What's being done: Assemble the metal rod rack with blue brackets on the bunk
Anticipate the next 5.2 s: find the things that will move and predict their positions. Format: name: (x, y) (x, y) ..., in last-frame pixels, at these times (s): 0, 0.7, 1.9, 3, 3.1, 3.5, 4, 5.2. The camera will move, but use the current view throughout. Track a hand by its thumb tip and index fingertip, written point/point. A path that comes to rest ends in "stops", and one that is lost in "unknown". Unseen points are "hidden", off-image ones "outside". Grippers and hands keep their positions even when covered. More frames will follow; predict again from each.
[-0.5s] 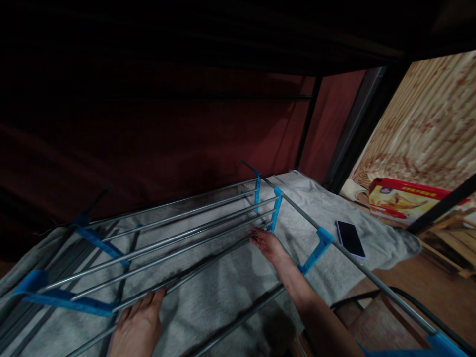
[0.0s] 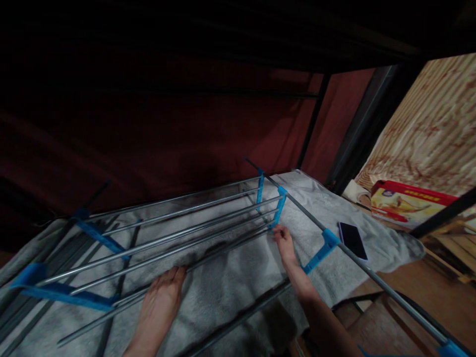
loose gray metal rod: (186, 270) (186, 269) (202, 265) (205, 267) (203, 267) (197, 272) stops
metal rod rack with blue brackets: (199, 258) (201, 258) (215, 252) (211, 255) stops
left hand: (177, 280)/(186, 270) (198, 260)/(203, 259) (202, 263)/(204, 254) (106, 319)/(91, 314) (101, 308)/(92, 300) (99, 301)/(104, 293) (105, 303)/(102, 294) (107, 304)/(102, 293)
right hand: (276, 233)/(276, 228) (280, 226)/(276, 214) (269, 243)/(273, 227) (193, 269)/(173, 271) (192, 269)/(174, 271) (153, 287)/(137, 284) (106, 307)/(97, 311) (109, 303)/(101, 307)

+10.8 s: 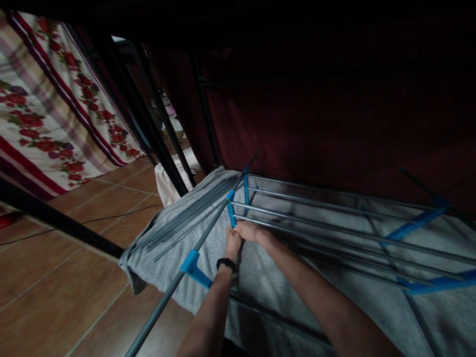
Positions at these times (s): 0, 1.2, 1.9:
right hand: (235, 230)/(235, 232) (258, 253)/(252, 239) (370, 286)/(365, 275)

